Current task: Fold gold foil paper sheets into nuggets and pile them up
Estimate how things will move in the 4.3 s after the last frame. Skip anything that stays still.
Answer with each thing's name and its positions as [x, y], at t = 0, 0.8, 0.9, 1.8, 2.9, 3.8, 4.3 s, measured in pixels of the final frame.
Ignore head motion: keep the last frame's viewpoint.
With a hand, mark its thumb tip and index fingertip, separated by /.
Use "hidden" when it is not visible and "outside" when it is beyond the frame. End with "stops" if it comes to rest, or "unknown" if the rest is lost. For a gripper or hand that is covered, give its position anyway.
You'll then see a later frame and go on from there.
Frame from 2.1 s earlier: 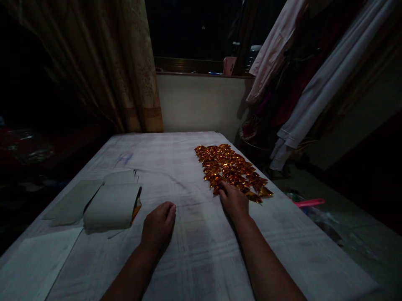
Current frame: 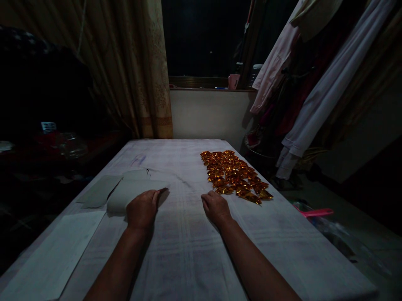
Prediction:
gold foil paper sheet with white backing: [138, 195] [130, 179] [132, 180] [178, 201] [180, 197] [180, 200] [182, 207]
left hand: [158, 191]/[158, 194] [133, 180]/[133, 182] [137, 178]/[135, 180] [179, 199]/[177, 190] [174, 211]/[176, 203] [175, 207]/[174, 211] [175, 205]/[174, 208]
right hand: [205, 199]/[202, 201] [204, 200]/[202, 202] [205, 200]/[202, 202] [198, 203]/[195, 195] [186, 212]/[185, 207] [190, 210]/[189, 214] [191, 206]/[190, 208]

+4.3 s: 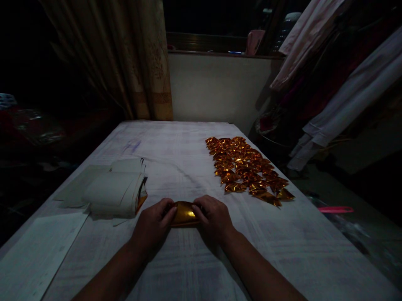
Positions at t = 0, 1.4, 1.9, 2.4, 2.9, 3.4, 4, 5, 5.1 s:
left hand: [174, 207]/[174, 210] [172, 203]/[175, 205] [177, 199]/[175, 201] [175, 199]/[176, 203] [175, 196]/[176, 202] [175, 197]/[176, 200] [175, 198]/[176, 202] [174, 198]/[173, 202] [173, 198]/[173, 202]
right hand: [195, 207]/[193, 209] [195, 204]/[191, 200] [196, 200]/[194, 201] stops

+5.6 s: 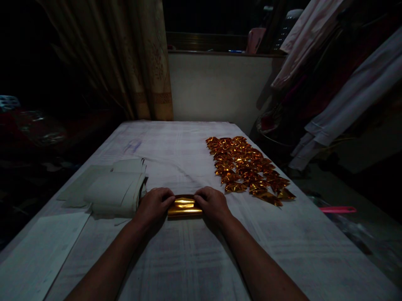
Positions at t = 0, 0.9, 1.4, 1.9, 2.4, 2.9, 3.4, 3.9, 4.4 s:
left hand: [173, 197]/[173, 201] [174, 198]/[172, 200] [174, 198]/[172, 201] [173, 198]/[175, 197] [177, 203]/[179, 200] [177, 203]/[178, 201] [178, 203]/[179, 200] [177, 203]/[178, 201] [185, 214]/[179, 204]
right hand: [197, 196]/[193, 198] [196, 197]/[195, 198] [197, 196]/[195, 198] [197, 198]/[194, 195] [194, 195]/[189, 194] [189, 213]/[186, 214] [199, 214]/[201, 216] [183, 232]/[183, 204] [191, 241]/[188, 212]

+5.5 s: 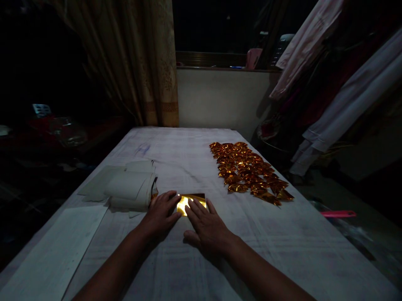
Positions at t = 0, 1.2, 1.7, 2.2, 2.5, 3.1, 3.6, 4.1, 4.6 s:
left hand: [176, 212]/[180, 198] [188, 228]/[193, 210] [180, 215]/[183, 216] [180, 210]/[179, 215] [181, 206]/[178, 212] [180, 206]/[177, 212] [182, 205]/[183, 203] [188, 215]/[195, 208] [167, 215]/[181, 209]
right hand: [181, 235]/[183, 208] [196, 212]/[195, 197] [197, 218]/[195, 203] [202, 209]/[201, 211] [204, 206]/[204, 209] [204, 204]/[206, 210] [205, 205]/[203, 203] stops

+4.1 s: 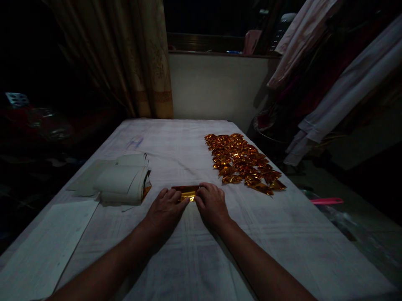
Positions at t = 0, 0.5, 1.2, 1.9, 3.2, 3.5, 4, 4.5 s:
gold foil paper sheet with white backing: [186, 194] [185, 193] [185, 194] [186, 196] [181, 190] [184, 207] [180, 225] [190, 209]
left hand: [182, 207]/[189, 200] [160, 207]/[174, 201] [161, 209]/[174, 203] [173, 204]/[172, 204] [172, 199]/[168, 203] [173, 202]/[170, 203] [175, 205]/[174, 205] [182, 210]/[183, 200]
right hand: [198, 196]/[196, 196] [198, 196]/[196, 196] [185, 213]/[186, 198] [195, 213]/[194, 200] [206, 203]/[204, 189] [214, 198]/[210, 187] [205, 213]/[196, 204] [204, 211]/[200, 213]

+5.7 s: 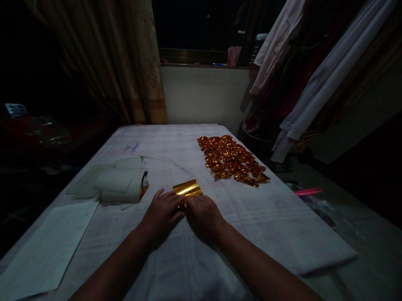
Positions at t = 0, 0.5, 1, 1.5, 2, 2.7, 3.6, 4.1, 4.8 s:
left hand: [181, 213]/[187, 201] [179, 205]/[183, 205] [171, 205]/[174, 205] [174, 198]/[171, 204] [174, 199]/[170, 204] [172, 200]/[174, 201] [166, 215]/[173, 206] [174, 199]/[170, 194] [174, 201]/[173, 196]
right hand: [186, 206]/[185, 207] [202, 200]/[197, 198] [196, 199]/[193, 199] [195, 195]/[197, 199] [195, 194]/[198, 198] [180, 218]/[177, 201] [191, 214]/[189, 195] [193, 199]/[189, 198] [194, 201]/[192, 191]

